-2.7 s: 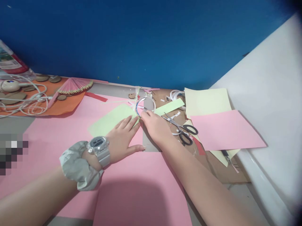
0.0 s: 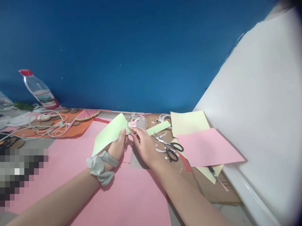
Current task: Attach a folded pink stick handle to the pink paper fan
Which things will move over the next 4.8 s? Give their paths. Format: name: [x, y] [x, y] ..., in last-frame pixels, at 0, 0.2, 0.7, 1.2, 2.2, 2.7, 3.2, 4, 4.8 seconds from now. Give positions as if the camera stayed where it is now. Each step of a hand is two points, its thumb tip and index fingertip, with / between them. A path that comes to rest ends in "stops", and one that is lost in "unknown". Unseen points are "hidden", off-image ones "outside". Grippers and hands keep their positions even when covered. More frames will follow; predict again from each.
light green paper sheet: [110, 132] [110, 132] [109, 128] [114, 127] [113, 131] stops
thin roll of double-sided tape: [137, 122] [138, 123] [137, 126] [137, 127] [137, 130] stops
left hand: [127, 133]/[128, 136] [123, 130]/[125, 143] [124, 128]/[123, 140] [126, 129]/[124, 141] [130, 134]/[126, 144] [129, 132]/[128, 146] stops
right hand: [133, 135]/[129, 130] [135, 132]/[132, 133] [135, 132]/[134, 135] [135, 133]/[132, 137] [135, 134]/[133, 138] [136, 134]/[134, 138] [136, 133]/[135, 138] [137, 133]/[135, 130] [181, 159]/[180, 157]

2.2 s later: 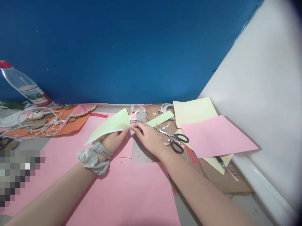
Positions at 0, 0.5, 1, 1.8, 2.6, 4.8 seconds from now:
black-handled scissors: [174, 139] [174, 139] [174, 139] [174, 139] [175, 142] [135, 143]
right hand: [135, 127]/[133, 131] [136, 126]/[134, 131] [136, 126]/[135, 131] [137, 125]/[135, 122] [187, 150]/[186, 148] [137, 134]/[129, 151]

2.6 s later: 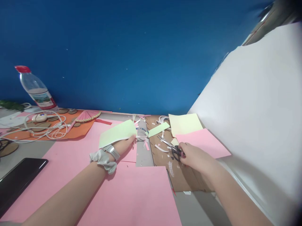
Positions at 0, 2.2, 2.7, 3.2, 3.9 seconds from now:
light green paper sheet: [118, 132] hidden [112, 140] stops
thin roll of double-sided tape: [142, 131] hidden [138, 139] stops
black-handled scissors: [173, 149] [142, 148] [139, 153] stops
right hand: [183, 156]/[182, 154] [145, 140]/[138, 155] [140, 151]/[137, 161] [136, 153]/[132, 159] [137, 154]/[130, 158]

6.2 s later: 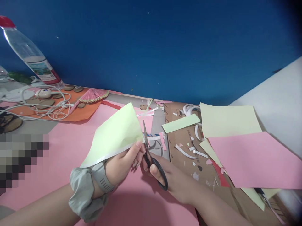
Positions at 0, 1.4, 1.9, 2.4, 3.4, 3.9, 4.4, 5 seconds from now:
light green paper sheet: [116, 134] hidden [101, 127] [101, 129] [136, 139] outside outside outside
thin roll of double-sided tape: [153, 138] hidden [139, 153] [139, 153] [139, 153] [139, 153] [139, 153] [144, 137]
black-handled scissors: [151, 159] [148, 158] [146, 166] [188, 137] [203, 152] stops
right hand: [149, 163]/[147, 173] [145, 161]/[148, 172] [153, 168]/[138, 177] [190, 140]/[192, 138] [161, 141]/[156, 143] [158, 176]/[172, 192] [169, 163]/[167, 164] [153, 150]/[152, 151]

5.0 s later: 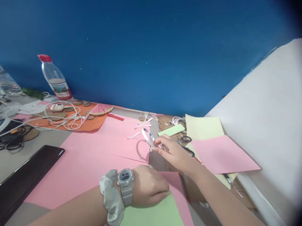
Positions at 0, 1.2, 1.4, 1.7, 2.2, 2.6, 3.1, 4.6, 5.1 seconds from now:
light green paper sheet: [153, 215] [152, 208] [151, 207] [152, 207] [153, 200] [154, 193] [154, 193] [154, 195] [153, 195]
thin roll of double-sided tape: [149, 139] [150, 144] [154, 146] stops
black-handled scissors: [184, 144] [184, 144] [184, 144] [184, 146] [182, 142] [171, 154] [174, 169] [172, 171] [171, 170]
left hand: [166, 192]/[162, 194] [164, 175]/[150, 177] [164, 177]/[157, 179] [164, 175]/[157, 178] [163, 166]/[159, 173] [158, 156]/[153, 162] stops
right hand: [155, 147]/[154, 149] [150, 145]/[152, 151] [166, 142]/[161, 142] [191, 143]/[186, 143] [185, 146]/[178, 144] [172, 160]/[162, 157] [172, 174]/[168, 176] [170, 174]/[165, 174] [170, 172]/[170, 179]

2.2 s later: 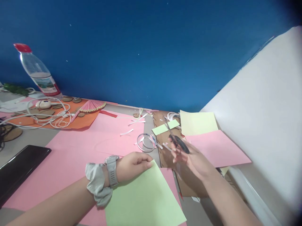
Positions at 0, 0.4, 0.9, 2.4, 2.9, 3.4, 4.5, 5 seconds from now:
light green paper sheet: [143, 198] [145, 191] [144, 190] [143, 193] [143, 193] [144, 193] [151, 170] [159, 152]
black-handled scissors: [174, 138] [162, 150] [165, 166] [163, 167] [162, 166] [179, 140] [186, 141] [186, 141]
left hand: [154, 163]/[151, 170] [149, 153]/[145, 159] [149, 154]/[147, 161] [150, 153]/[145, 161] [149, 153]/[145, 160] [149, 154]/[150, 155] [145, 152]/[147, 140] [142, 144]/[143, 150]
right hand: [178, 141]/[171, 139] [164, 156]/[155, 154] [164, 170]/[160, 172] [162, 171]/[157, 171] [162, 169]/[162, 176] [179, 144]/[181, 143] [171, 155]/[165, 154] [174, 162]/[169, 166]

